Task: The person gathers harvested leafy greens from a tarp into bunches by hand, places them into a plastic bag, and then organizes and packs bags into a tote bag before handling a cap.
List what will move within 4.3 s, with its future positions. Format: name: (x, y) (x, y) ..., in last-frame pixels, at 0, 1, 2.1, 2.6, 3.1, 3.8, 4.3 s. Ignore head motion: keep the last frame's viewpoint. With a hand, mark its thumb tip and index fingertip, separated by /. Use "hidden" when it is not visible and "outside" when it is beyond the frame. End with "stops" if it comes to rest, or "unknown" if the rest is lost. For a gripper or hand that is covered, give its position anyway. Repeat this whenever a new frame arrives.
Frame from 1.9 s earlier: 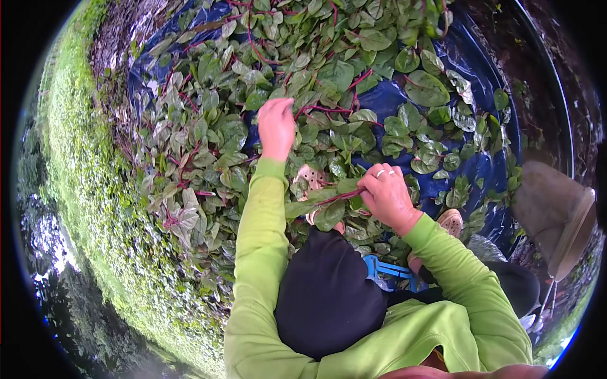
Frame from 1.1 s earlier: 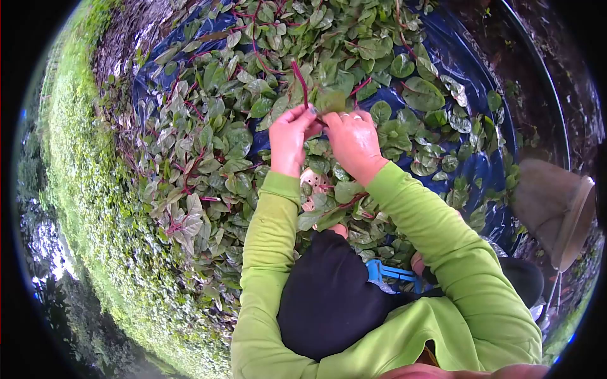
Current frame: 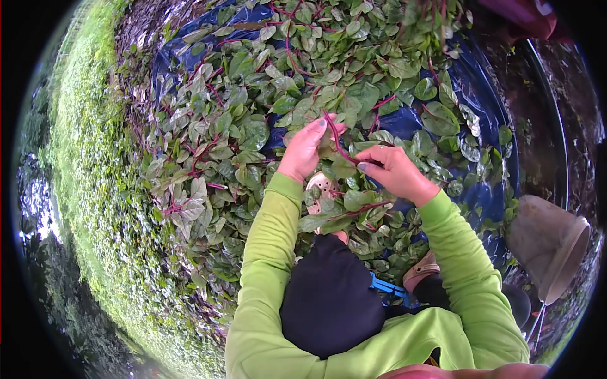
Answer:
bunch of red-stemmed leafy greens: (349, 212) (349, 212) (349, 212) (349, 212) (349, 212) (350, 230) (360, 193)
leafy sprig with thick red stem: (341, 150) (353, 151) (354, 157) (376, 133) (363, 182) (367, 188) hidden
left hand: (323, 120)/(336, 120) (350, 145)/(350, 154) (360, 176)/(353, 176) (318, 162)/(315, 146) (361, 182)/(361, 191) (362, 199)/(363, 189) (370, 107)/(334, 67)
right hand: (363, 167)/(359, 159) (362, 160)/(362, 156) (363, 173)/(359, 160) (384, 159)/(384, 146) (380, 179)/(371, 157) (380, 232)/(373, 226) (397, 205)/(390, 199)

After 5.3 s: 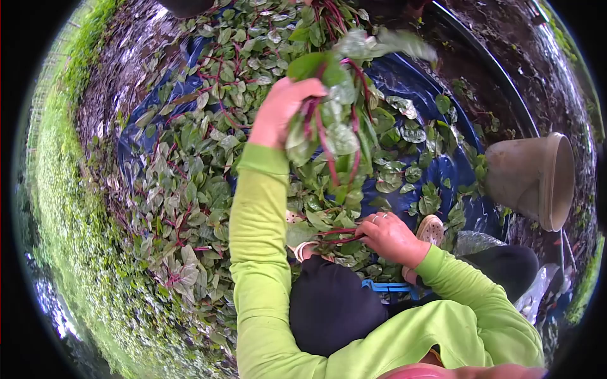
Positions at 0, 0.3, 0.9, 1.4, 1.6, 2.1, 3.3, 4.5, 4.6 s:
bunch of red-stemmed leafy greens: (327, 236) (325, 233) (329, 236) (305, 233) (289, 211) (299, 201) (301, 226) (319, 222) (323, 221)
tangled clump of leafy red vines: (332, 114) (307, 141) (305, 136) (298, 143) (294, 151) (295, 151) (293, 152) (309, 121) (309, 117)
left hand: (324, 84)/(330, 87) (263, 150)/(244, 134) (289, 139)/(276, 129) (254, 148)/(266, 144) (252, 166)/(265, 165) (269, 173)/(274, 174) (267, 214)/(267, 210) (319, 152)/(316, 141) (319, 143)/(314, 129)
right hand: (367, 240)/(362, 232) (371, 233)/(361, 225) (370, 232)/(358, 227) (349, 213)/(339, 205) (322, 185)/(314, 179) (321, 193)/(316, 186) (322, 218)/(314, 213) (351, 217)/(339, 208) (355, 216)/(340, 205)

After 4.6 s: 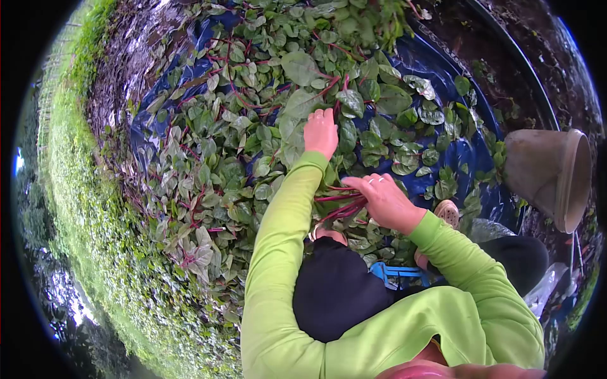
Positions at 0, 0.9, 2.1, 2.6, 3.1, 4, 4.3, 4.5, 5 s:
bunch of red-stemmed leafy greens: (337, 202) (333, 180) (338, 177) (331, 193) (323, 196) (349, 194) (340, 192) (337, 195) (333, 192)
tangled clump of leafy red vines: (322, 97) (307, 91) (352, 116) hidden hidden hidden hidden hidden hidden
left hand: (333, 123)/(328, 108) (321, 141)/(331, 155) (342, 138)/(343, 123) (297, 131)/(292, 123) (309, 134)/(308, 126) (337, 132)/(342, 122) (347, 164)/(348, 165) (324, 126)/(325, 116) (347, 150)/(342, 144)
right hand: (368, 200)/(353, 189) (367, 163)/(361, 160) (365, 156)/(351, 141) (371, 179)/(356, 171) (354, 176)/(347, 171) (378, 179)/(372, 172) (372, 168)/(367, 166) (372, 179)/(363, 174) (360, 168)/(357, 161)

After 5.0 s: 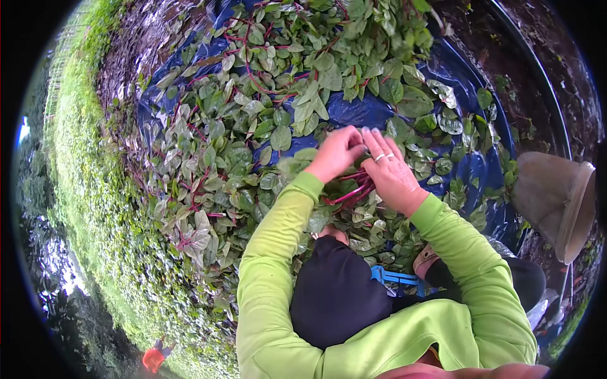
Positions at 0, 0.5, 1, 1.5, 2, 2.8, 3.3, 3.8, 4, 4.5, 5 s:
bunch of red-stemmed leafy greens: (343, 191) (349, 189) (350, 201) (341, 199) (344, 199) (329, 213) (333, 213) (334, 207) (342, 195) (365, 198) (342, 205)
leafy sprig with long red stem: hidden hidden (358, 106) (350, 86) (357, 117) hidden hidden hidden hidden hidden hidden
leafy sprig with thin red stem: hidden hidden hidden hidden hidden (316, 101) (327, 144) (344, 143) (344, 167) hidden hidden
left hand: (363, 149)/(358, 143) (329, 104)/(326, 95) (310, 133)/(329, 106) (325, 103)/(328, 91) (338, 115)/(340, 109) (311, 108)/(307, 106) (304, 154)/(305, 152) (344, 148)/(347, 145) (356, 184)/(359, 183) (370, 86)/(362, 76) (261, 167)/(248, 157)
right hand: (375, 170)/(372, 163) (382, 181)/(375, 174) (386, 198)/(372, 182) (381, 193)/(375, 185) (381, 196)/(376, 189) (363, 209)/(352, 203) (364, 211)/(356, 206) (369, 201)/(356, 189) (379, 188)/(367, 171) (394, 200)/(389, 190) (389, 210)/(381, 195)

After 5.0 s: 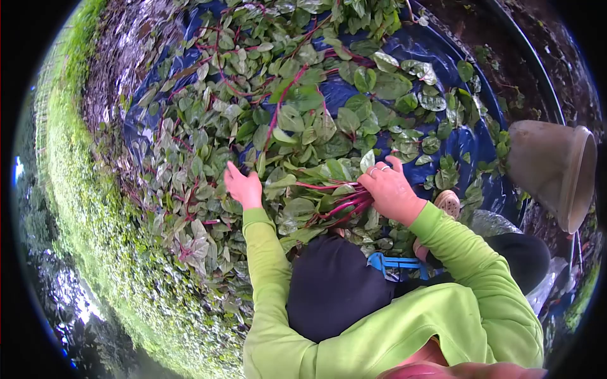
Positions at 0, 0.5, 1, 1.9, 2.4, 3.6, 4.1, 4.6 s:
bunch of red-stemmed leafy greens: (327, 197) (321, 196) (313, 200) (318, 197) (319, 189) (470, 253) (473, 259) (473, 272)
small branching leafy sprig: hidden (313, 114) (313, 114) (298, 106) (322, 118) hidden (499, 219) (497, 186)
left hand: (247, 170)/(233, 161) (276, 102)/(273, 92) (317, 166)/(316, 162) (293, 109)/(303, 96) (308, 109)/(323, 99) (448, 206)/(484, 131) (477, 198)/(491, 177) (436, 84)/(445, 118)
right hand: (376, 196)/(365, 182) (362, 192)/(349, 179) (339, 180)/(337, 175) (355, 189)/(347, 181) (354, 179)/(349, 173) (491, 234)/(493, 226) (501, 238)/(503, 225) (494, 259)/(494, 255)

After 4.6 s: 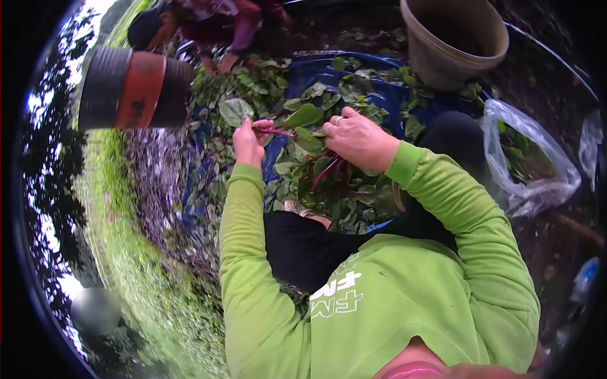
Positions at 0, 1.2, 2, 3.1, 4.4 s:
bunch of red-stemmed leafy greens: (324, 166) (317, 175) (316, 186) (547, 45) (537, 156)
small branching leafy sprig: (270, 123) (300, 140) hidden hidden hidden
left hand: (244, 116)/(262, 120) (293, 136)/(303, 142) (313, 139)/(316, 134) (476, 123)/(476, 119) (515, 127)/(521, 121)
right hand: (341, 148)/(341, 147) (335, 152)/(334, 151) (330, 161)/(326, 156) unknown

